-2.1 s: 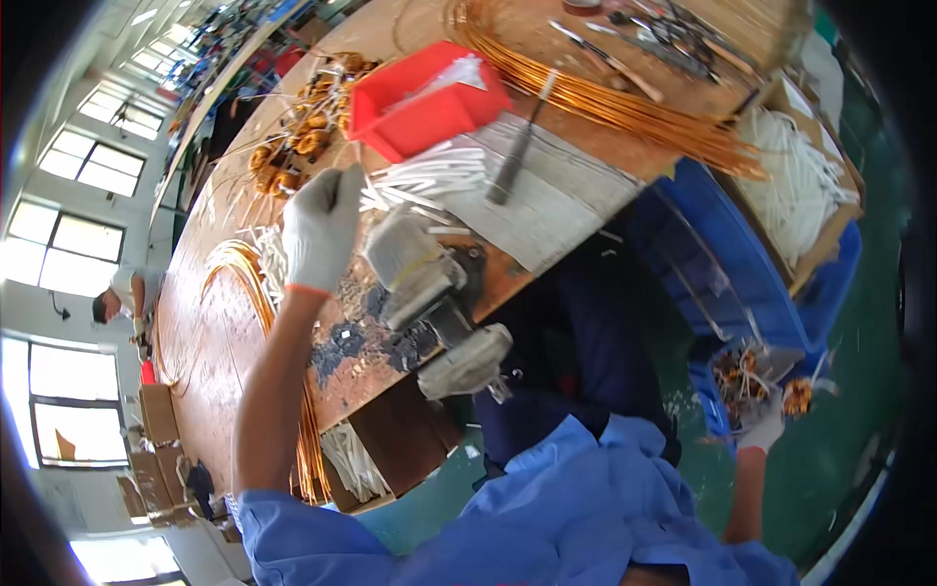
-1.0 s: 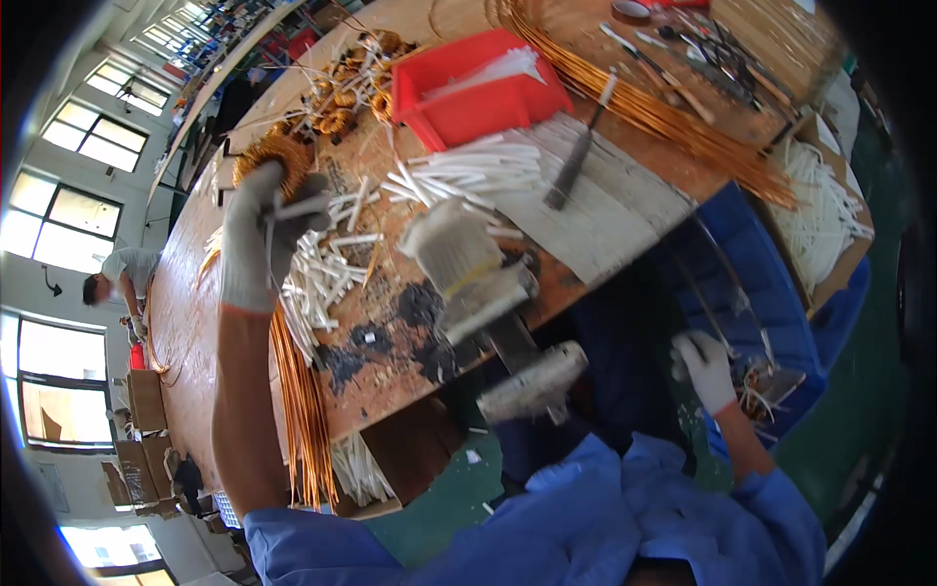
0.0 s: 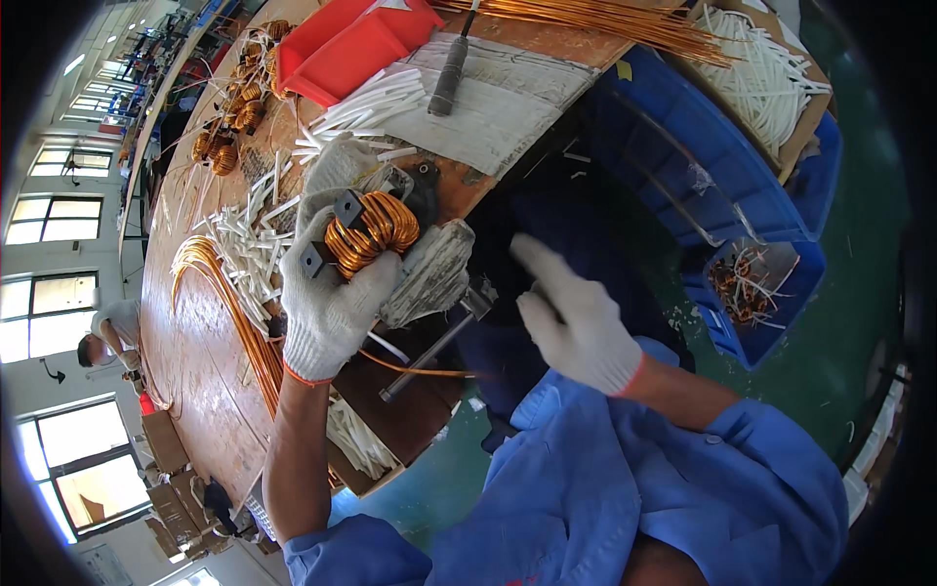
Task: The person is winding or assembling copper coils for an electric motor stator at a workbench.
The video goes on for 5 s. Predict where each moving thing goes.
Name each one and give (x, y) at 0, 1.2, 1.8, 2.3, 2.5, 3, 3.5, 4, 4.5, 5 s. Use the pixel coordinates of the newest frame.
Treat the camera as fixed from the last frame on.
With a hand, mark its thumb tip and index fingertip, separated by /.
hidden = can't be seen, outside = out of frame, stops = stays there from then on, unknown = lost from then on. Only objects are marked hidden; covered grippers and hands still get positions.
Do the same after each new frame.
metal vise handle: (432, 350) (460, 309) (460, 324) stops
thick copper wire: hidden hidden hidden hidden (250, 333) (189, 325) (298, 433) (433, 386) (489, 310) (465, 349)
left hand: (387, 264)/(377, 217) (359, 289)/(346, 260) (254, 363)/(253, 364) (236, 331)/(239, 335) (257, 342)/(252, 345) (201, 338)/(208, 339) (427, 418)/(426, 419) (390, 383)/(384, 382) (264, 286)/(264, 277) (403, 383)/(411, 349)
right hand: (531, 298)/(519, 263) (443, 360)/(435, 337) (641, 271)/(634, 276) (627, 269)/(619, 272) (590, 270)/(582, 272) (530, 352)/(515, 343) (448, 428)/(388, 403) (489, 401)/(471, 382) (578, 325)/(541, 305) (526, 348)/(492, 323)

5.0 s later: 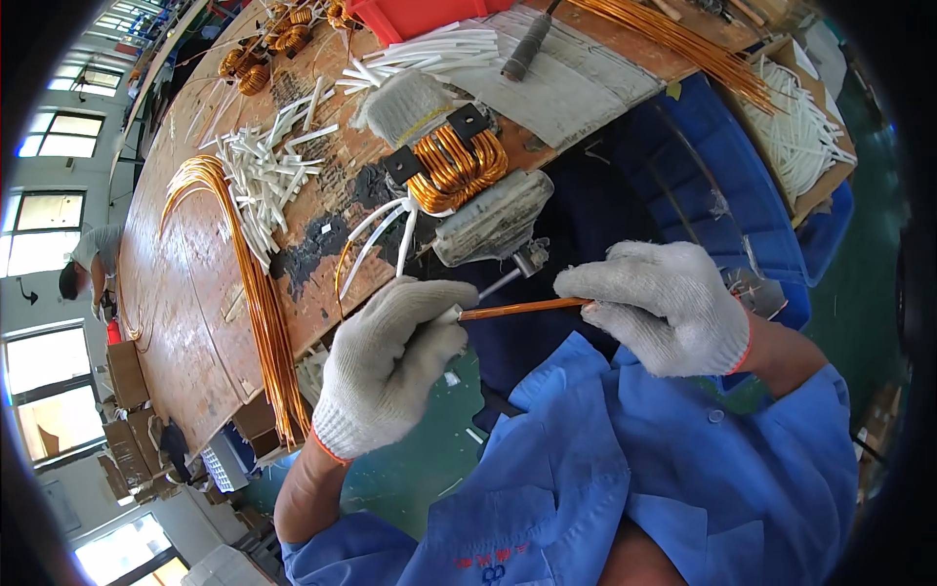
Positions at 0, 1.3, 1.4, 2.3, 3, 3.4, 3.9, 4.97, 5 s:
thick copper wire: (527, 306) (501, 255) (516, 251) (455, 174) (497, 192) (509, 223) (393, 117) (631, 108) (620, 104)
short white insulating sleeve: (451, 314) (533, 269) (545, 265) (405, 177) (413, 259) hidden hidden hidden hidden
hook tool with gray handle: (530, 41) (530, 41) (530, 41) (530, 41) (530, 41) (530, 41) hidden outside outside
left hand: (448, 334)/(463, 298) (607, 313)/(617, 294) (612, 312)/(624, 293) (353, 202)/(370, 180) (419, 238)/(391, 207) (376, 186)/(389, 175) (458, 225)/(436, 146) (441, 98)/(426, 106) (441, 92)/(421, 102)
right hand: (588, 315)/(566, 283) (662, 328)/(641, 307) (667, 339)/(647, 319) (544, 224)/(534, 213) (515, 206)/(534, 206) (541, 259)/(569, 247) (387, 170)/(386, 155) (631, 9)/outside (660, 11)/outside

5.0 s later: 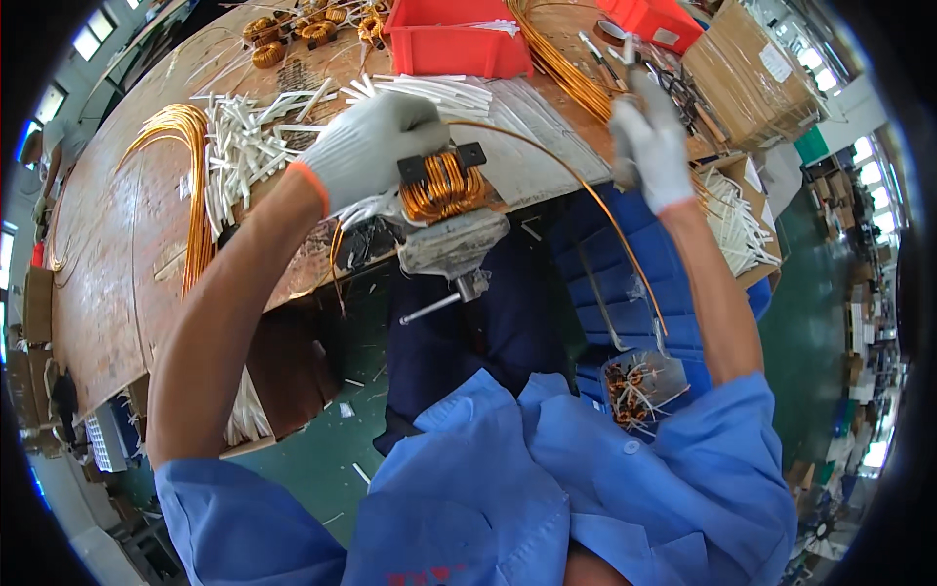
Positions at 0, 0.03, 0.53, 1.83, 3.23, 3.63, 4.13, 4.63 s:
thick copper wire: (586, 183) (577, 178) (398, 9) (750, 192) outside (508, 328) (475, 1) (423, 235)
hook tool with gray handle: (630, 88) (640, 92) (486, 294) (561, 454) (426, 257) (551, 436) (419, 272) (462, 353)
left hand: (442, 132)/(422, 136) (443, 127)/(418, 131) (409, 37)/(402, 61) (526, 67)/(447, 152) (420, 25)/(431, 76) (492, 349)/(505, 246) (460, 20)/(438, 64) (476, 62)/(430, 67)
right hand: (611, 107)/(611, 92) (634, 114)/(634, 90) (503, 351)/(493, 304) (568, 493)/(554, 480) (427, 277)/(426, 325) (575, 483)/(553, 499) (455, 298)/(417, 338) (495, 393)/(471, 420)

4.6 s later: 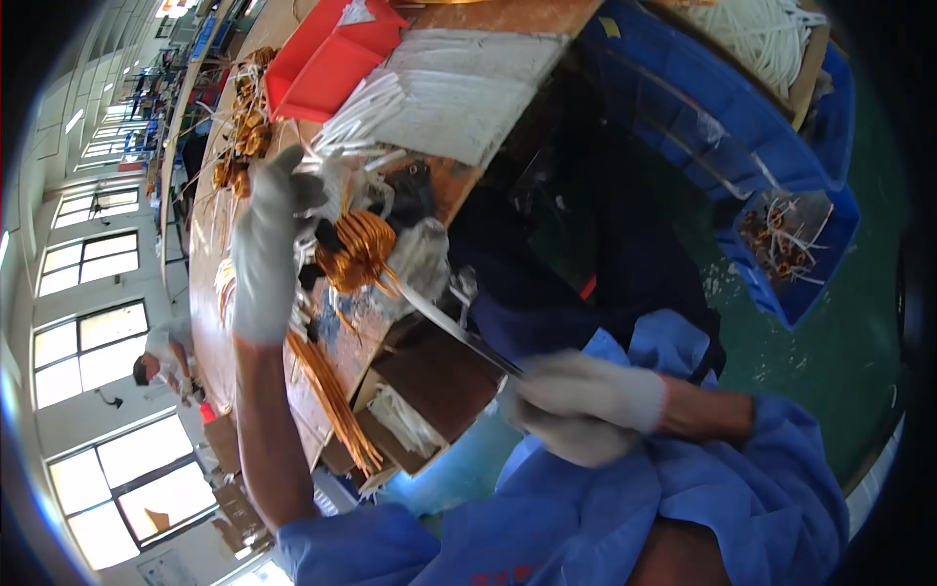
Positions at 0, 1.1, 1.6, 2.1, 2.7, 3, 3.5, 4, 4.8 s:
thick copper wire: (388, 283) (437, 267) (428, 271) (641, 268) (647, 268) (634, 271) (649, 266) (645, 269) (505, 290)
hook tool with gray handle: (490, 356) (410, 84) stops
long white insulating sleeve: hidden hidden hidden (648, 126) (720, 190) (751, 226) (678, 263) (670, 269) (515, 265)
left hand: (266, 161)/(290, 149) (553, 305)/(561, 273) (566, 307)/(562, 296) (598, 274)/(616, 251) (630, 275)/(623, 268) (630, 274)/(623, 269) (631, 273)/(626, 271) (626, 276)/(623, 272) (478, 294)/(487, 270)
right hand: (521, 393)/(519, 419) (634, 304)/(640, 300) (402, 163)/(380, 147) (652, 191)/(647, 165) (682, 288)/(683, 262) (657, 291)/(647, 278) (678, 290)/(681, 242) (673, 291)/(677, 261) (523, 312)/(525, 282)

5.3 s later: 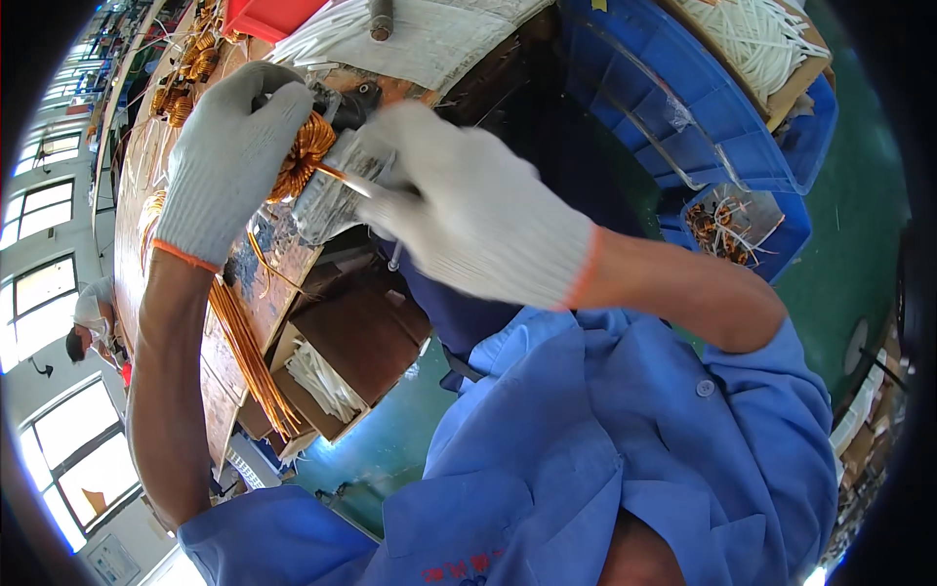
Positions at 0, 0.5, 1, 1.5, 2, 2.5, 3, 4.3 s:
copper toroidal coil with black feet: (300, 154) (291, 166) (281, 158) (280, 159) (274, 162) (257, 143) (292, 186) (281, 169)
metal vise handle: (395, 255) (395, 255) (395, 255) (395, 255) (382, 247) hidden hidden (458, 184)
thick copper wire: (334, 174) (562, 203) (547, 43) (511, 1) (501, 27) outside (590, 21) hidden
long white insulating sleeve: (363, 188) (345, 172) (325, 156) (390, 75) (377, 100) (394, 62) hidden (342, 66)
left hand: (296, 92)/(290, 88) (288, 100)/(276, 102) (307, 178)/(267, 121) (314, 164)/(272, 125) (310, 166)/(272, 129) (301, 158)/(256, 121) (332, 219)/(250, 87) (300, 178)/(285, 128)
right hand: (377, 204)/(403, 159) (339, 181)/(356, 165) (363, 145)/(360, 126) (410, 102)/(394, 81) (374, 265)/(384, 264) (352, 294)/(284, 250) (353, 185)/(301, 85) (412, 302)/(354, 240)

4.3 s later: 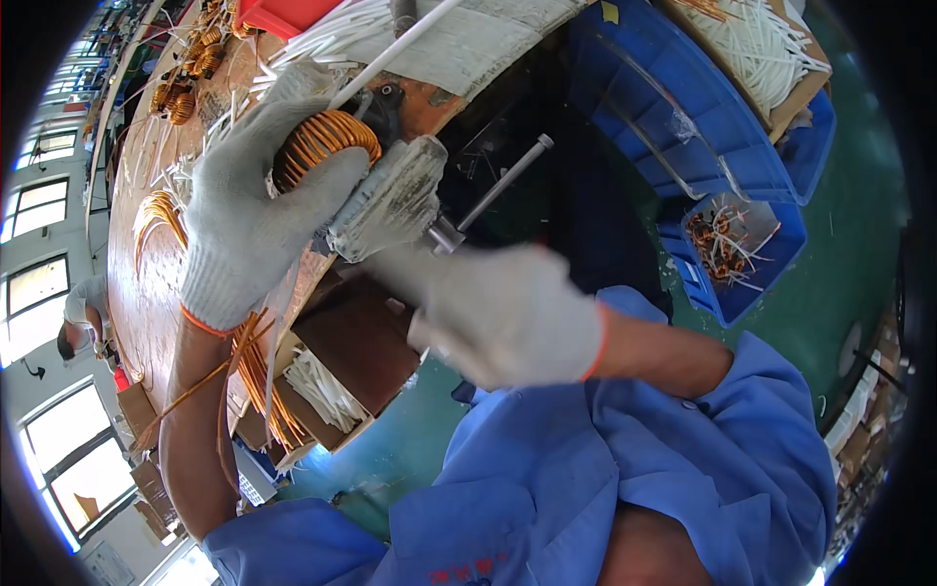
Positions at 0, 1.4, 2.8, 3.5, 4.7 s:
copper toroidal coil with black feet: (325, 149) (351, 131) (320, 153) stops
metal vise handle: (502, 185) (395, 273) (445, 220) (443, 228) (443, 228)
long white insulating sleeve: (392, 53) (382, 91) hidden (376, 122) (376, 122)
thick copper wire: hidden hidden hidden outside (598, 201)
left hand: (343, 162)/(326, 109) (308, 127)/(311, 90) (261, 167)/(246, 141) (243, 215)/(245, 207) (667, 188)/(671, 200)
right hand: (442, 302)/(394, 233) (409, 94)/(409, 89) (479, 233)/(475, 224) outside (637, 268)/(652, 202)

